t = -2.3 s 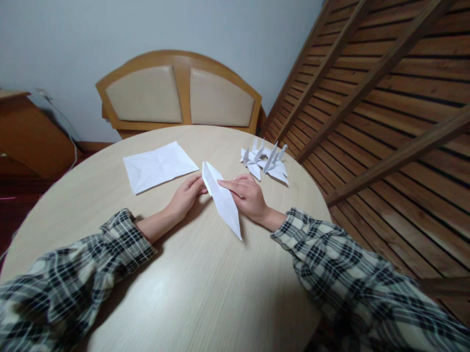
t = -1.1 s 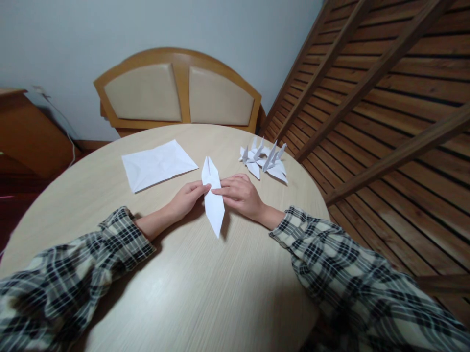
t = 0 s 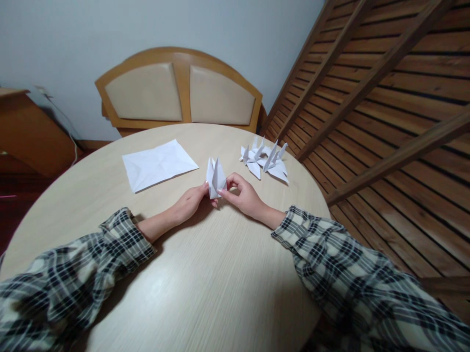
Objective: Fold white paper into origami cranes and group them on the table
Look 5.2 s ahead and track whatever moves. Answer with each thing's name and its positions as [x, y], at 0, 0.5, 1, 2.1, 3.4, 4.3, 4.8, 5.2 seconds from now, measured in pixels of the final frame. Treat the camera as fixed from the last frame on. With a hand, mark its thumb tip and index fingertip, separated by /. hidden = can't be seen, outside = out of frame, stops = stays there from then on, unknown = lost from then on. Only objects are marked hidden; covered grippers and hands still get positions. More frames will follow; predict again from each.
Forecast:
partly folded white paper crane: [216, 180] [216, 180] [221, 187] [223, 202] [212, 183] [210, 175] stops
left hand: [211, 183]/[216, 202] [217, 190]/[215, 202] [221, 197]/[216, 211] [221, 207]/[213, 221] [210, 180]/[204, 196] [210, 179]/[210, 191] [206, 174]/[206, 186] [206, 176]/[206, 187]
right hand: [218, 190]/[226, 190] [218, 191]/[222, 188] [216, 194]/[217, 192] [222, 184]/[223, 200] [214, 174]/[213, 191] [222, 169]/[220, 187] [212, 180]/[212, 185] [212, 185]/[212, 186]

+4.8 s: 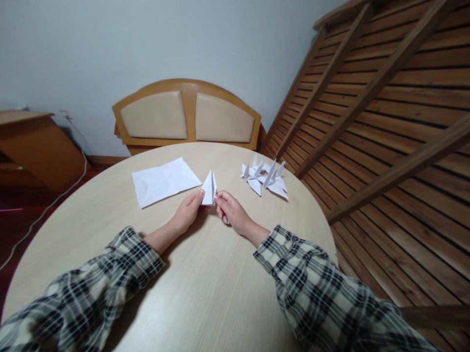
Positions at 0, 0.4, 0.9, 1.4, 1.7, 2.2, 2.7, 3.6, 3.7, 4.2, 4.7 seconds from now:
left hand: [208, 192]/[208, 202] [208, 193]/[208, 203] [211, 200]/[206, 196] [211, 201]/[209, 201] [207, 192]/[207, 202] [216, 202]/[211, 205] [214, 201]/[212, 206] [211, 197]/[207, 201] stops

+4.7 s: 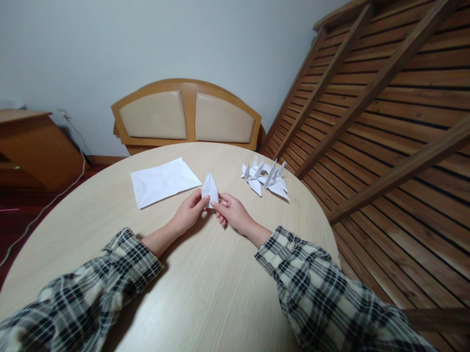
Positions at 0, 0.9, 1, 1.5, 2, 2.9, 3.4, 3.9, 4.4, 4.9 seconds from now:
partly folded white paper crane: [210, 191] [209, 190] [209, 190] [210, 191] [211, 191] [212, 197] [215, 201] [215, 196] [207, 190] [208, 189]
left hand: [211, 197]/[211, 200] [211, 197]/[211, 200] [211, 198]/[211, 200] [211, 197]/[210, 201] [211, 198]/[205, 191] [211, 198]/[209, 203] [213, 201]/[212, 206] [215, 202]/[214, 200] [210, 196]/[208, 194] [211, 198]/[209, 194]
right hand: [210, 203]/[210, 202] [212, 203]/[214, 199] [212, 203]/[215, 200] [211, 202]/[217, 202] [212, 201]/[218, 204] [211, 204]/[215, 208] [213, 197]/[215, 209] [214, 196]/[216, 198] [212, 203]/[214, 185] [212, 204]/[211, 189]

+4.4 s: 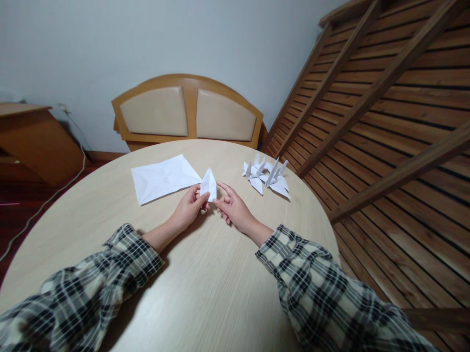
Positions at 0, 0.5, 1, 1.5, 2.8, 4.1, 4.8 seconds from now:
partly folded white paper crane: [209, 187] [209, 186] [211, 186] [213, 188] [212, 188] [211, 193] [212, 196]
right hand: [213, 200]/[215, 183] [213, 201]/[212, 186] [214, 199]/[212, 188] [215, 198]/[210, 194] [218, 199]/[210, 196] [221, 195]/[221, 190] [214, 192]/[217, 203]

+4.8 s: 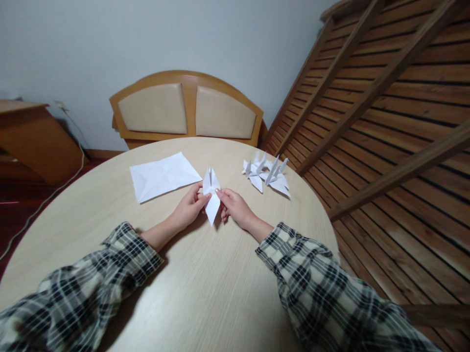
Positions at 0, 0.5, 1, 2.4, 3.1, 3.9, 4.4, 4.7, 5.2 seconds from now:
left hand: [214, 195]/[212, 188] [213, 195]/[213, 189] [215, 196]/[214, 190] [213, 195]/[209, 195] [208, 188]/[211, 197] [211, 193]/[214, 192] [213, 195]/[215, 194] [216, 197]/[217, 198] [217, 198]/[217, 197]
right hand: [213, 190]/[217, 201] [215, 192]/[218, 201] [216, 192]/[219, 201] [211, 197]/[216, 195] [213, 195]/[211, 193] [215, 196]/[218, 188] [215, 195]/[219, 187] [213, 197]/[218, 186] [213, 197]/[217, 182]

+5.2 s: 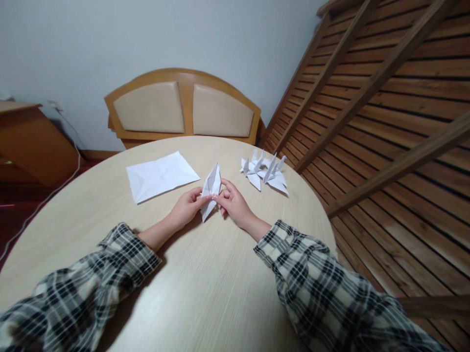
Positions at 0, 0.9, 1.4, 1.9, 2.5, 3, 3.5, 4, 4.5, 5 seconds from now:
right hand: [211, 196]/[215, 181] [212, 196]/[210, 188] [212, 196]/[207, 191] [215, 197]/[207, 193] [218, 198]/[209, 198] [219, 198]/[209, 195] [214, 188]/[219, 192] [212, 190]/[218, 200] stops

